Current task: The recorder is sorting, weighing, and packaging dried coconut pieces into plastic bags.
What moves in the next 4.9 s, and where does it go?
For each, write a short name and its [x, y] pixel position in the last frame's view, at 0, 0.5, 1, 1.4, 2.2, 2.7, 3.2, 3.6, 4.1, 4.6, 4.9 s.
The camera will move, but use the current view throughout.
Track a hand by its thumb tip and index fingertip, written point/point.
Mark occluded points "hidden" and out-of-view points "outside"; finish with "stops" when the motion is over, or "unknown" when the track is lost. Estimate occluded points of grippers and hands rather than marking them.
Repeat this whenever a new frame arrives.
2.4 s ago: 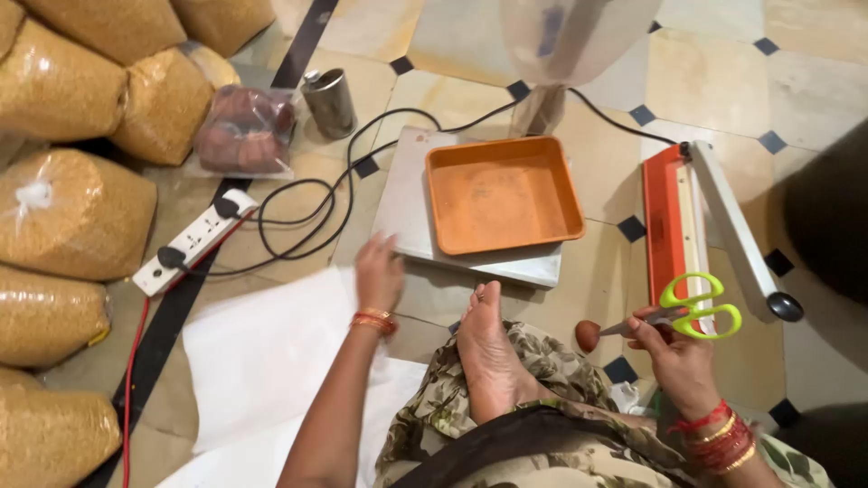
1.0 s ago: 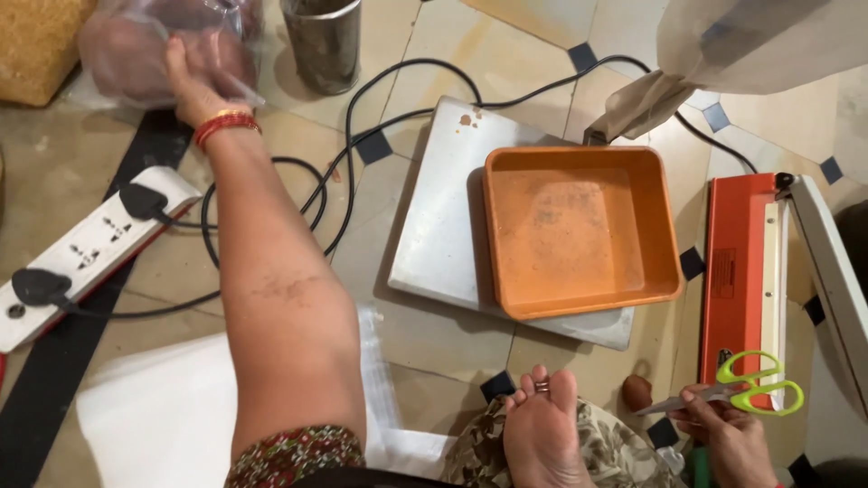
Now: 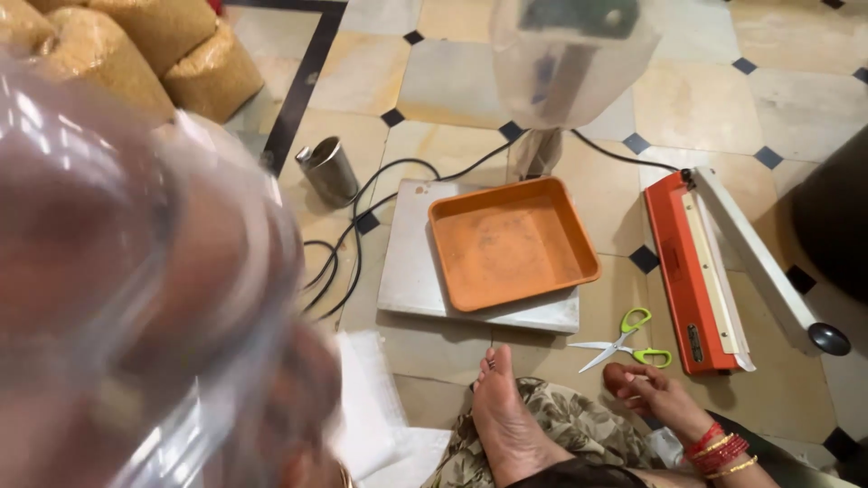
steel cup: [330, 172] [330, 172] [316, 185] [272, 190] [256, 264] [256, 264] [256, 264] [256, 264] hidden hidden hidden
clear plastic bag: [364, 400] [364, 400] [364, 400] [364, 400] [277, 445] [474, 445] outside outside outside outside [638, 469]
right hand: [633, 378]/[623, 372] [612, 392]/[601, 388] [608, 394]/[599, 396] [620, 407]/[611, 403] [602, 395]/[597, 390] [625, 467]/[600, 428] outside outside/[743, 475] outside outside outside

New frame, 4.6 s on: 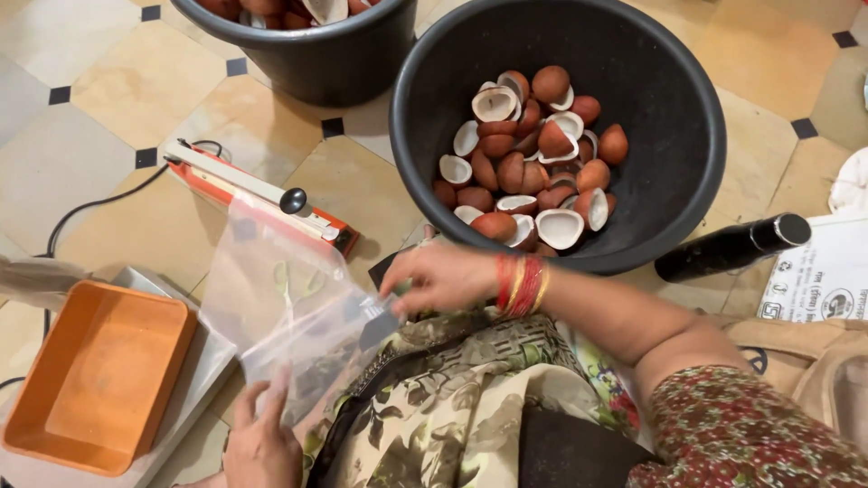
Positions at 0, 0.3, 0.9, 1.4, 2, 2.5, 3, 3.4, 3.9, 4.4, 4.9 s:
clear plastic bag: [292, 298] [305, 348] [320, 356] [311, 344] [311, 354] [310, 354] [309, 360] [308, 359] [308, 357] [317, 350] [306, 360]
left hand: [271, 430]/[279, 364] [285, 433]/[286, 372] [304, 444]/[300, 405] [290, 437]/[290, 381] [287, 445]/[284, 382] [274, 441]/[275, 381] [273, 448]/[273, 382] [268, 445]/[270, 388] [272, 443]/[272, 385] [274, 436]/[277, 378] [255, 440]/[259, 385]
right hand: [402, 290]/[390, 286] [481, 171]/[475, 163] [482, 191]/[484, 182] [467, 203]/[474, 201] [443, 213]/[456, 215] [514, 96]/[491, 93] [472, 195]/[465, 190] [450, 214]/[458, 203] [531, 113]/[550, 118] [427, 202]/[417, 179] [523, 197]/[525, 176]

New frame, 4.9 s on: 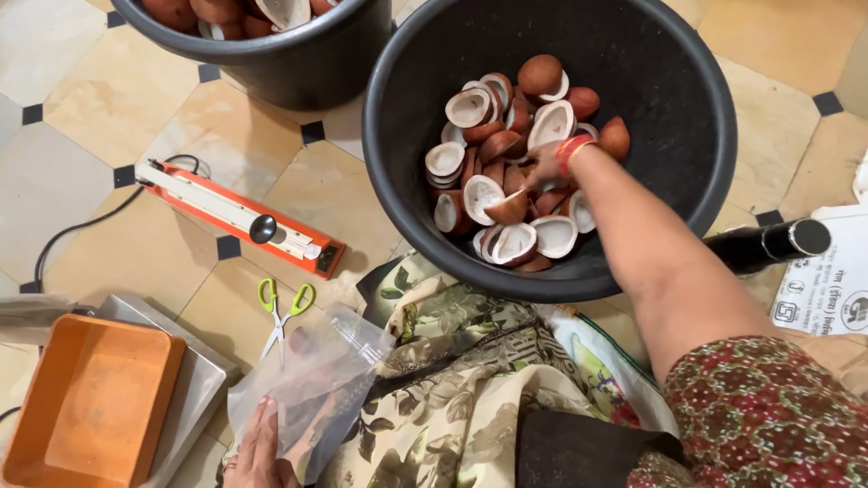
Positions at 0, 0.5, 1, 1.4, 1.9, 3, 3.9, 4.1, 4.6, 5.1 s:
clear plastic bag: [312, 384] [308, 387] [311, 389] [309, 393] [301, 395] [291, 404] [291, 405] [296, 400] stops
left hand: [267, 461]/[266, 407] [265, 468]/[262, 411] [268, 469]/[264, 414] [268, 468]/[264, 414] [255, 479]/[249, 426] outside/[232, 437] outside/[230, 437] [237, 480]/[228, 437] [244, 478]/[234, 431] [244, 483]/[236, 427]
right hand: [530, 190]/[531, 166] [499, 166]/[509, 171] [514, 186]/[505, 162] [520, 163]/[498, 158] [575, 107]/[578, 81] [489, 147]/[493, 137] [555, 167]/[546, 160] [545, 149]/[542, 132] [486, 148]/[474, 134] [571, 154]/[554, 131]

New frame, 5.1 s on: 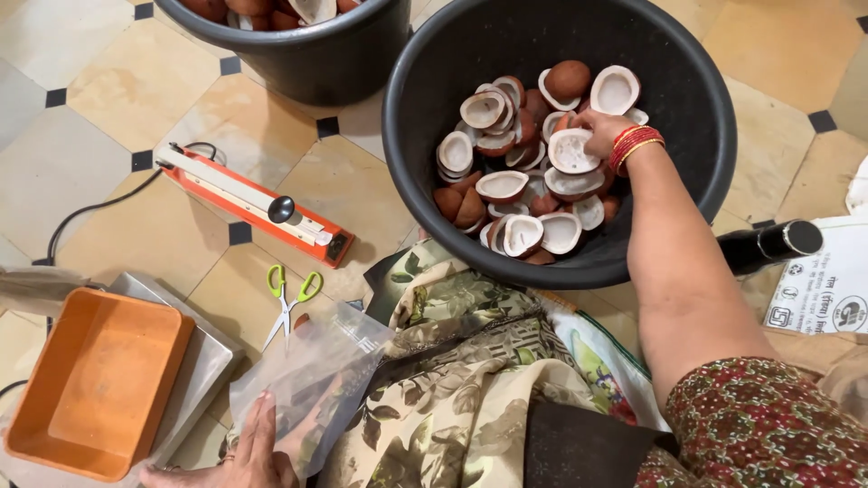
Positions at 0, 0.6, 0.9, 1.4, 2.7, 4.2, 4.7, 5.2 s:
clear plastic bag: [312, 380] [310, 379] [309, 377] [311, 380] [294, 393] [307, 394] stops
stack of coconut halves: [574, 160] [578, 168] [574, 169] [596, 169] hidden hidden [604, 183] [519, 178]
left hand: [257, 459]/[251, 404] [263, 449]/[253, 406] [263, 449]/[253, 406] [266, 450]/[253, 403] [242, 435]/[246, 416] [252, 457]/[241, 415] stops
right hand: [589, 153]/[573, 129] [590, 170]/[570, 142] [581, 178]/[587, 159] [608, 174]/[604, 152] [531, 115]/[526, 94] [511, 182]/[500, 170] [590, 174]/[597, 161] [528, 177]/[506, 162]

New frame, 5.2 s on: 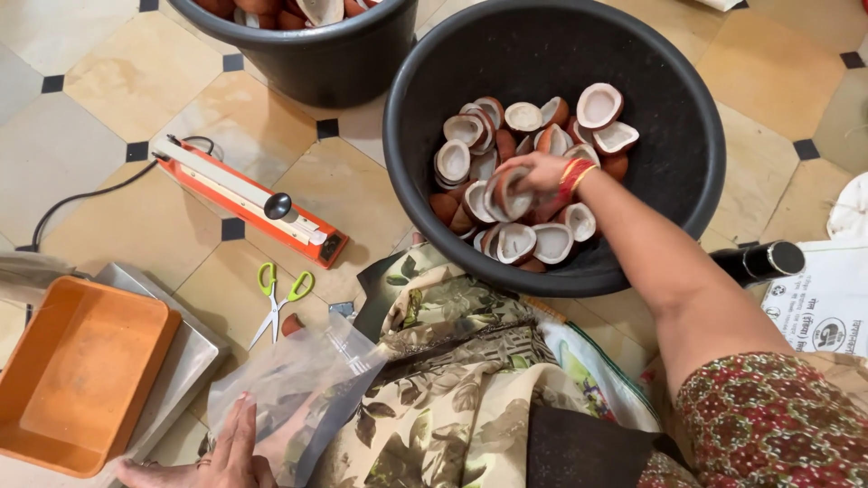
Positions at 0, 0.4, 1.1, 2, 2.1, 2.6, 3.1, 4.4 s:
clear plastic bag: [298, 390] [301, 389] [304, 389] [319, 371] [326, 367] [262, 387] [314, 346] [355, 364]
stack of coconut halves: [510, 194] [498, 196] [503, 201] [487, 187] [467, 252] [355, 374] [292, 312] [297, 366]
dried coconut half: hidden hidden hidden hidden hidden [505, 227] [505, 227] [491, 180]
left hand: [236, 459]/[231, 415] [230, 451]/[216, 413] [254, 453]/[236, 409] [282, 411]/[270, 348] [289, 405]/[278, 342] [314, 400]/[297, 348] [361, 404]/[349, 338] [342, 436]/[316, 354]
right hand: [518, 194]/[498, 179] [500, 196]/[491, 181] [501, 197]/[496, 179] [465, 212]/[437, 187] [437, 266]/[402, 236] [346, 382]/[307, 340] [286, 337]/[273, 322] [499, 186]/[504, 178]

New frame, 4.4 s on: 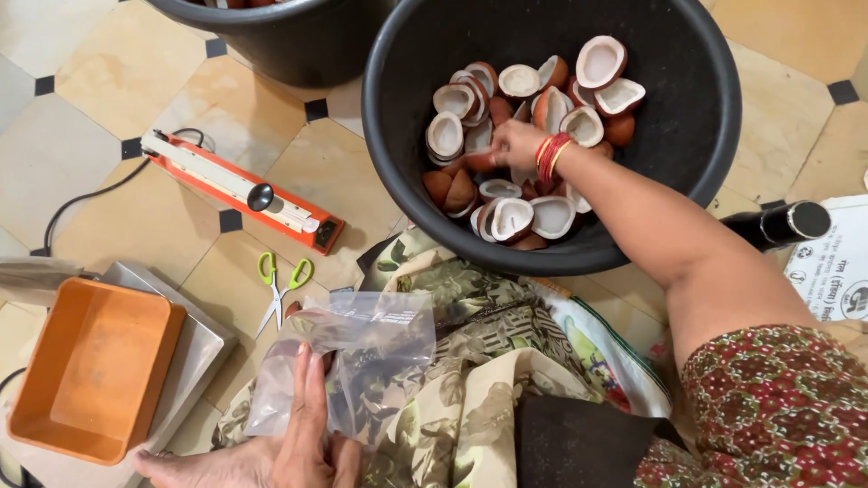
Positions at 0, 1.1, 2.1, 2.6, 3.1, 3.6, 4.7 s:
clear plastic bag: [346, 366] [319, 411] [347, 374] [338, 379] [287, 407] [267, 432] [311, 396]
stack of coconut halves: [287, 373] [254, 441] [290, 378] [281, 391] [242, 431] [227, 460] [250, 419]
dried coconut half: [486, 159] [315, 353] [297, 351] [284, 361] [257, 394] [247, 409] [251, 395]
dried coconut half: hidden hidden [532, 108] [521, 103] [374, 382] [292, 401] [278, 366]
left hand: [339, 436]/[305, 360] [373, 462]/[353, 404] [337, 469]/[327, 393] [340, 476]/[325, 395] [350, 445]/[316, 386] [356, 445]/[329, 395] outside/[304, 430]
right hand: [494, 164]/[499, 155] [352, 386]/[343, 376] [530, 115]/[518, 105] [537, 108]/[525, 94] [401, 380]/[367, 379] [330, 422]/[288, 427] [421, 366]/[393, 365]

